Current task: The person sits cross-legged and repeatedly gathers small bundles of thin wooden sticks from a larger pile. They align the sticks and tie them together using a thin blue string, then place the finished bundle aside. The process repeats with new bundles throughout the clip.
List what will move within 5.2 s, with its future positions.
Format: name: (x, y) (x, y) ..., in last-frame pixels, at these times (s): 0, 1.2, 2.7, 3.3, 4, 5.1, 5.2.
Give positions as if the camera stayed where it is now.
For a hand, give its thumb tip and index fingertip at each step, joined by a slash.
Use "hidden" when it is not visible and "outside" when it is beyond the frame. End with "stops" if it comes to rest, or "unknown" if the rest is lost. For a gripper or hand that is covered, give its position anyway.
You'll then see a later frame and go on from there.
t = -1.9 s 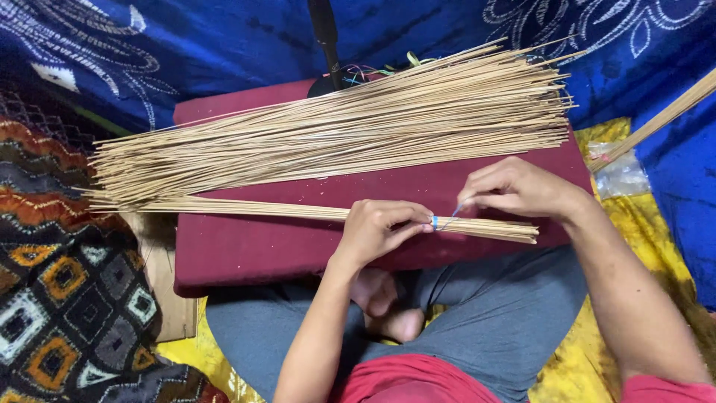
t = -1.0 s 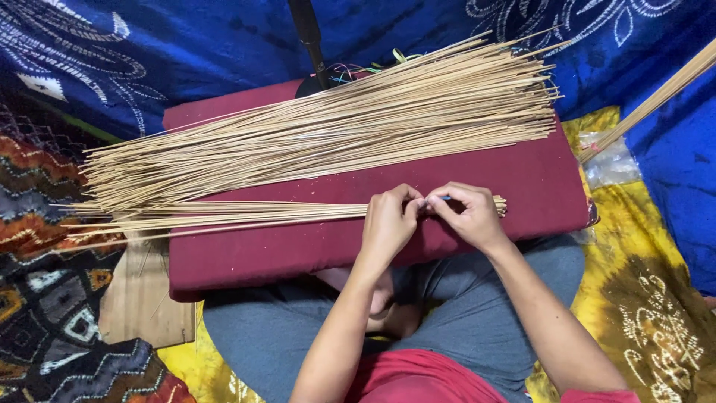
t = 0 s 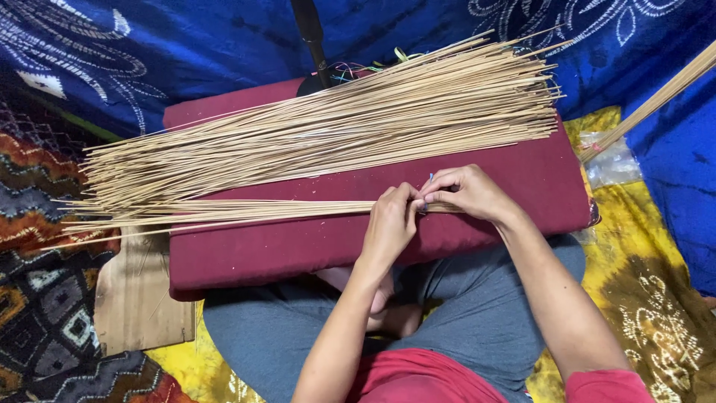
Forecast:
left hand: (421, 204)/(420, 202) (419, 198)/(413, 167) (416, 201)/(418, 192) (420, 198)/(421, 197) (432, 220)/(425, 193) (421, 216)/(420, 195) (411, 216)/(412, 185)
right hand: (423, 201)/(419, 198) (427, 200)/(423, 199) (430, 198)/(430, 198) (432, 193)/(432, 193) (437, 184)/(435, 183) (432, 181)/(431, 175) (436, 177)/(431, 173)

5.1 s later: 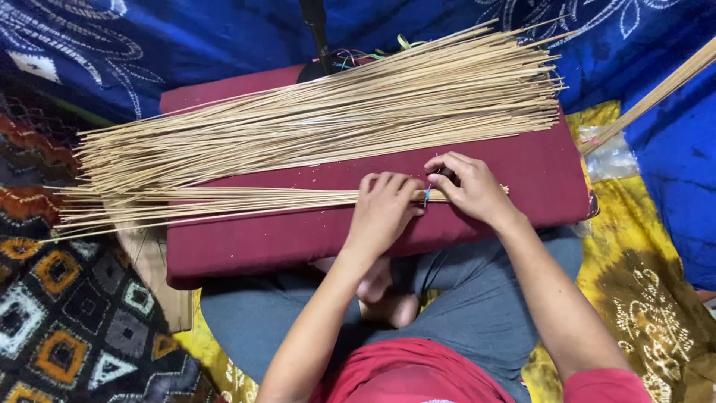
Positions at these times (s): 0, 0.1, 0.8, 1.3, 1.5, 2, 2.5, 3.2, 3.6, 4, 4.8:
small bundle of wooden sticks: (288, 199) (288, 199) (281, 205) (270, 213) (268, 223) (266, 243) (615, 17) outside outside outside (658, 147)
thin blue string: (427, 195) (428, 193) (437, 197) (437, 205) (454, 213) (474, 214) hidden hidden hidden hidden hidden
left hand: (418, 210)/(418, 189) (409, 210)/(410, 179) (412, 205)/(416, 190) (406, 207)/(414, 193) (427, 229)/(431, 211) (378, 241)/(380, 219) (568, 88)/(580, 80) (593, 63)/outside (630, 8)/outside (551, 9)/outside (464, 224)/(474, 204)
right hand: (430, 174)/(429, 169) (434, 171)/(430, 166) (445, 184)/(438, 182) (430, 220)/(434, 200) (441, 222)/(450, 209) (455, 221)/(466, 223) (437, 171)/(453, 179) (490, 161)/(485, 158) (527, 95)/(519, 92) (496, 85)/(501, 71) (572, 149)/(625, 137)

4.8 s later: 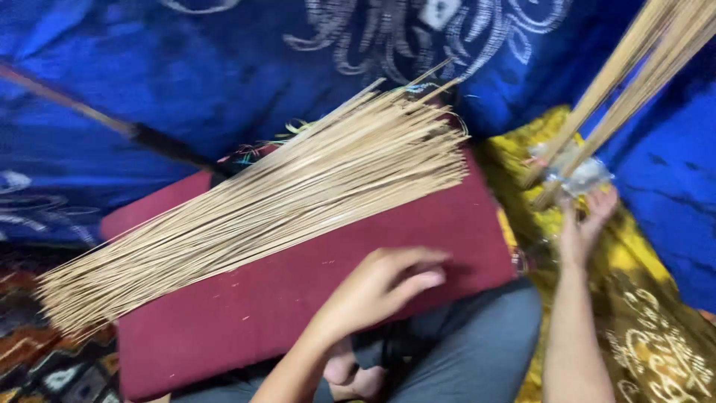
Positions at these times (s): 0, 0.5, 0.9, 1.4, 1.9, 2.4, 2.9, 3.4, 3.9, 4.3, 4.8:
single thin wooden stick: hidden hidden hidden hidden (229, 261) (235, 248) (236, 249) (222, 254) (236, 253) (237, 260) (242, 246)
left hand: (442, 271)/(453, 252) (308, 234)/(311, 223) (366, 196)/(366, 193) (310, 195)/(313, 189) (345, 249)/(346, 239) (338, 233)/(338, 232) (368, 230)/(368, 230) (362, 230)/(358, 230) (347, 227)/(350, 226) (352, 229)/(353, 230) (341, 224)/(340, 223)
right hand: (563, 198)/(612, 188) (486, 209)/(486, 205) (426, 196)/(426, 192) (433, 189)/(431, 186) (399, 238)/(393, 233) (403, 227)/(399, 222) (385, 229)/(385, 225) (396, 226)/(398, 223) (410, 210)/(410, 208) (396, 229)/(398, 228) (397, 224)/(401, 219)

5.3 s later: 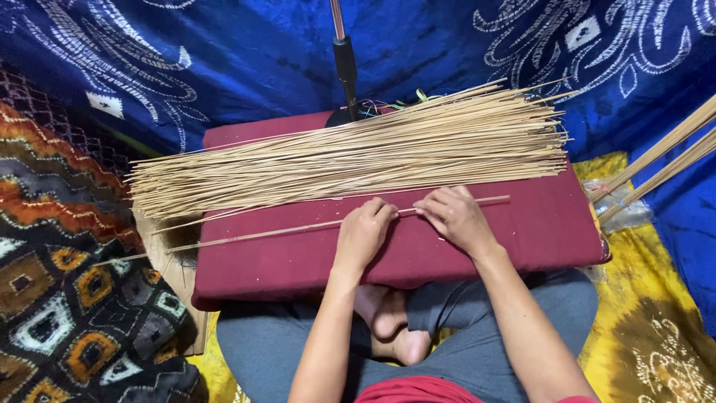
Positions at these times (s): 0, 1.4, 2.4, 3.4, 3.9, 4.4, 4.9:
single thin wooden stick: (304, 227) (343, 210) (380, 208) (419, 206) (444, 197) (465, 194) (483, 217)
left hand: (396, 216)/(394, 215) (368, 209)/(379, 204) (375, 213)/(389, 208) (371, 213)/(388, 207) (369, 209)/(382, 205) (372, 210)/(385, 204) (373, 214)/(387, 209)
right hand: (419, 210)/(420, 211) (428, 199)/(429, 193) (420, 209)/(416, 208) (420, 211)/(415, 207) (423, 204)/(423, 200) (428, 202)/(424, 201) (420, 211)/(415, 209)

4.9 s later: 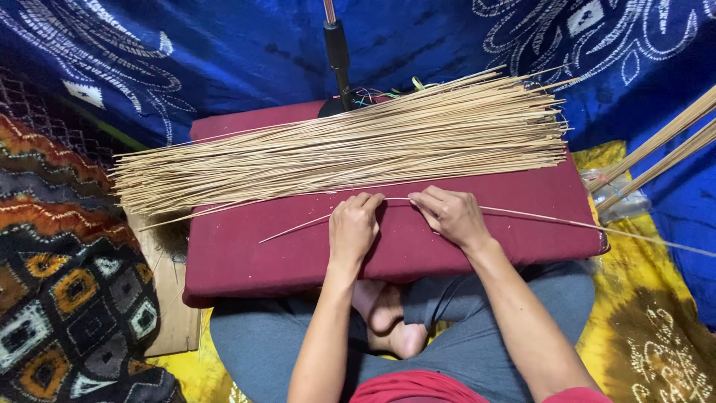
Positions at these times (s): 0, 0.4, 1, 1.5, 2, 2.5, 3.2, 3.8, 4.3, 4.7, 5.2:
single thin wooden stick: (481, 208) (487, 199) (513, 188) (524, 204) (530, 205) (531, 201) (522, 192) (506, 191) (494, 198) (476, 202) (478, 197)
left hand: (369, 206)/(383, 201) (369, 204)/(382, 201) (374, 205)/(386, 203) (362, 201)/(374, 195) (365, 200)/(380, 196) (353, 203)/(369, 198) (326, 208)/(341, 207) (369, 207)/(374, 208) (367, 204)/(367, 200) (360, 206)/(361, 207) (362, 203)/(360, 187)

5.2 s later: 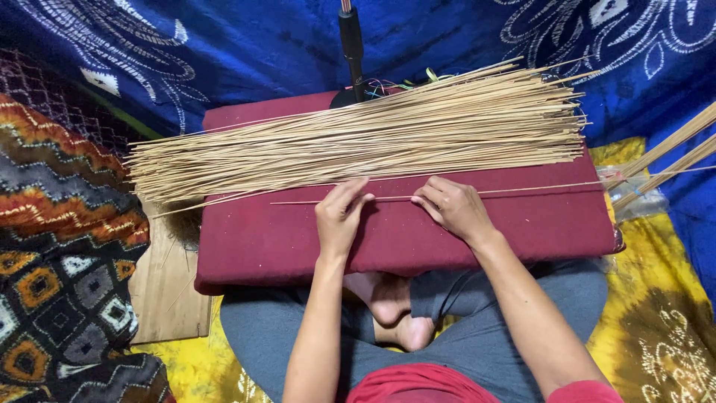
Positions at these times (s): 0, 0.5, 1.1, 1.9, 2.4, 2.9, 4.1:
single thin wooden stick: (490, 191) (468, 192) (450, 191) (429, 192) (422, 194) (406, 196) (385, 197)
left hand: (372, 195)/(370, 179) (375, 198)/(379, 198) stops

